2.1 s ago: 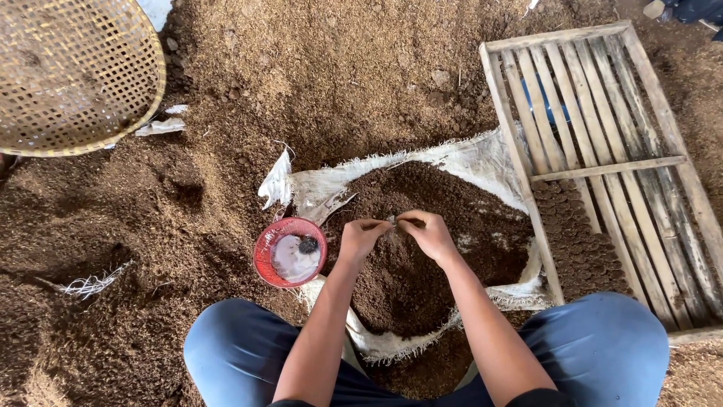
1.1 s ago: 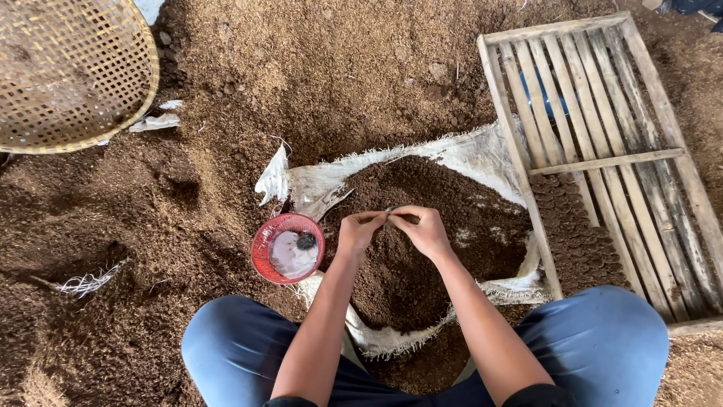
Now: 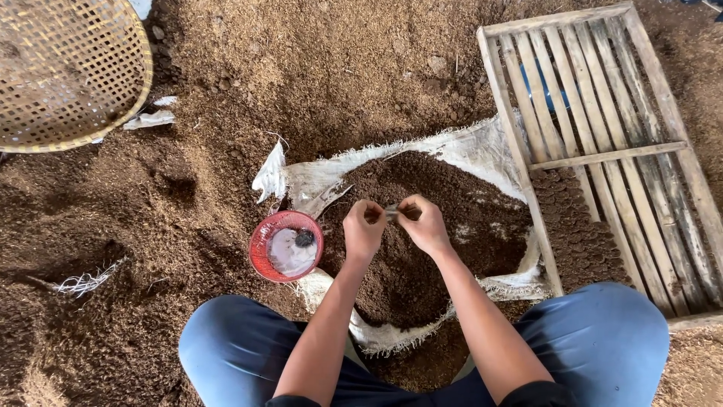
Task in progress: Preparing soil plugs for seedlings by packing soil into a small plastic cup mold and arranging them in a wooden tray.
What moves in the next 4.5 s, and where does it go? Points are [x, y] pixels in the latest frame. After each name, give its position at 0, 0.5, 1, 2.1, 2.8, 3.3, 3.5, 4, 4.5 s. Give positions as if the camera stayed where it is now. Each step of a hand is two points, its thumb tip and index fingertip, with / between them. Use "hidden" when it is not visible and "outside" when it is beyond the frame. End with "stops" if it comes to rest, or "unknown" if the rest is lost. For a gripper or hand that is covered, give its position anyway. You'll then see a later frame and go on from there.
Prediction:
small clear plastic cup mold: [391, 213] [389, 215] [392, 215] [385, 216] [379, 221] stops
left hand: [380, 213]/[380, 212] [381, 219]/[379, 214] [384, 219]/[383, 221] [383, 219]/[386, 217] [377, 221]/[379, 219] [377, 225]/[380, 221] [375, 226]/[378, 223] [371, 229]/[373, 227] [370, 232]/[378, 227]
right hand: [394, 215]/[396, 211] [395, 216]/[397, 214] [396, 217]/[401, 215] [386, 221]/[388, 221] [381, 226]/[384, 226] [400, 228]/[391, 224] [398, 230]/[388, 225] [376, 202]/[384, 185] [381, 218]/[382, 217]

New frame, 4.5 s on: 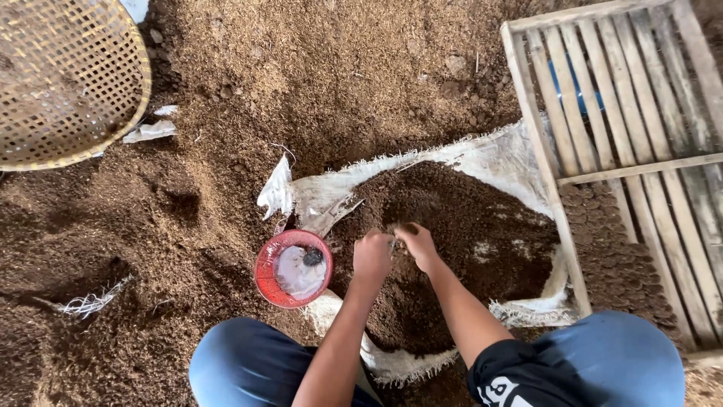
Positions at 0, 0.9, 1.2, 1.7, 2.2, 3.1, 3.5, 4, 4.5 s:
small clear plastic cup mold: [392, 241] [403, 250] [400, 247] [399, 246] [396, 245] [392, 248] [387, 248] stops
right hand: [394, 231]/[396, 230] [442, 187]/[427, 205] [445, 183]/[432, 206] [441, 180]/[430, 207] [442, 179]/[431, 207] [413, 237]/[407, 228] [407, 253]/[405, 230] [405, 214]/[422, 203] [429, 198]/[420, 206]

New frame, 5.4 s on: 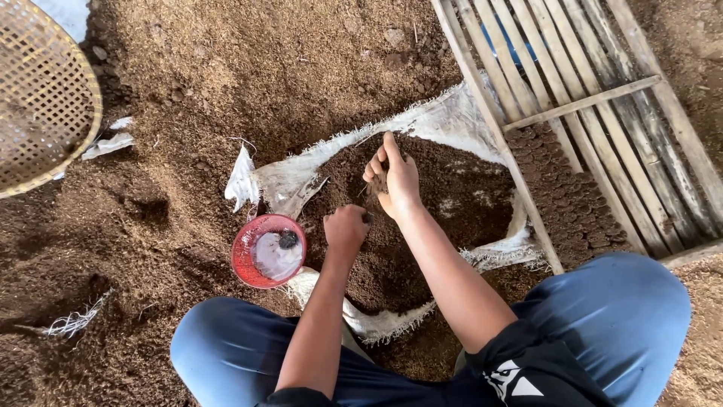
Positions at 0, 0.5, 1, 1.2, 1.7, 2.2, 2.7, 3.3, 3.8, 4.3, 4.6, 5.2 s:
left hand: [365, 225]/[363, 220] [363, 225]/[360, 215] [356, 224]/[361, 224] [352, 221]/[361, 223] [361, 229]/[359, 220] [363, 227]/[364, 219] [363, 226]/[360, 221] [364, 223]/[359, 218] [360, 223]/[365, 213] [368, 224]/[358, 212] [377, 222]/[367, 213] [379, 220]/[375, 220]
right hand: [390, 133]/[381, 160] [353, 176]/[359, 166] [364, 223]/[361, 214] [361, 221]/[357, 209] [376, 239]/[379, 227] [388, 159]/[388, 179] [377, 144]/[373, 173] [370, 148]/[374, 171] [360, 219]/[359, 210] [379, 220]/[374, 213] [385, 219]/[384, 212] [381, 215]/[380, 207]

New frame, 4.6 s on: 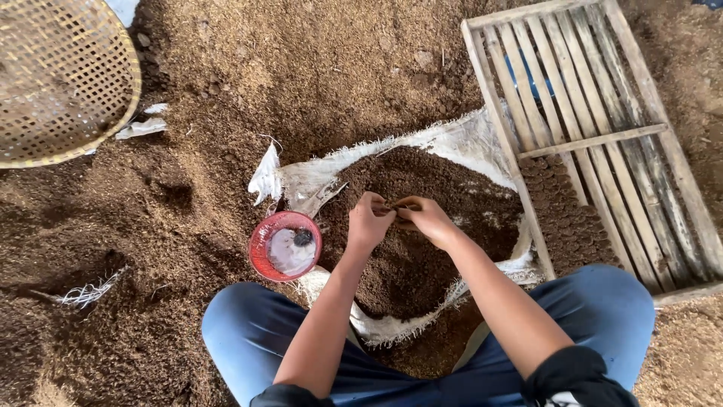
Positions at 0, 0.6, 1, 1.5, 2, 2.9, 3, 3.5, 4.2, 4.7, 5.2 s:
right hand: [398, 212]/[396, 207] [395, 207]/[394, 202] [389, 207]/[389, 206] [389, 206]/[391, 204] [388, 209]/[388, 204] [391, 203]/[385, 201] [392, 202]/[386, 201] [396, 201]/[398, 202] [388, 206]/[389, 204] [401, 201]/[404, 199] [388, 199]/[397, 200]

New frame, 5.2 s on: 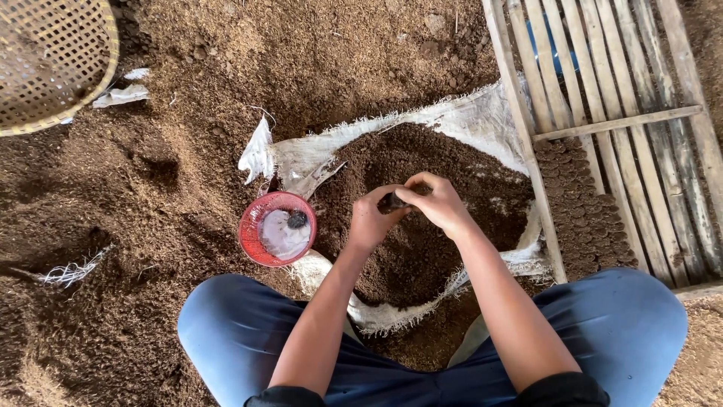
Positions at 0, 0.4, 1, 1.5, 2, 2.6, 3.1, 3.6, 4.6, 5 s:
small clear plastic cup mold: [393, 201] [383, 193] [380, 191] [380, 195] [394, 201] [395, 200] [392, 201] [387, 199] [371, 193] [374, 197]
left hand: [410, 207]/[401, 186] [394, 200]/[386, 181] [390, 201]/[381, 179] [394, 201]/[386, 181] [407, 211]/[399, 189] [407, 213]/[396, 184] [404, 210]/[389, 180] [401, 207]/[385, 181] [388, 201]/[375, 180] [392, 203]/[381, 182]
right hand: [398, 191]/[408, 191] [401, 240]/[402, 220] [383, 216]/[384, 202] [403, 214]/[400, 218] [449, 119]/[434, 143] [446, 122]/[429, 145] [406, 200]/[405, 194] [396, 164]/[393, 159] [366, 221]/[366, 209] [399, 165]/[391, 180]

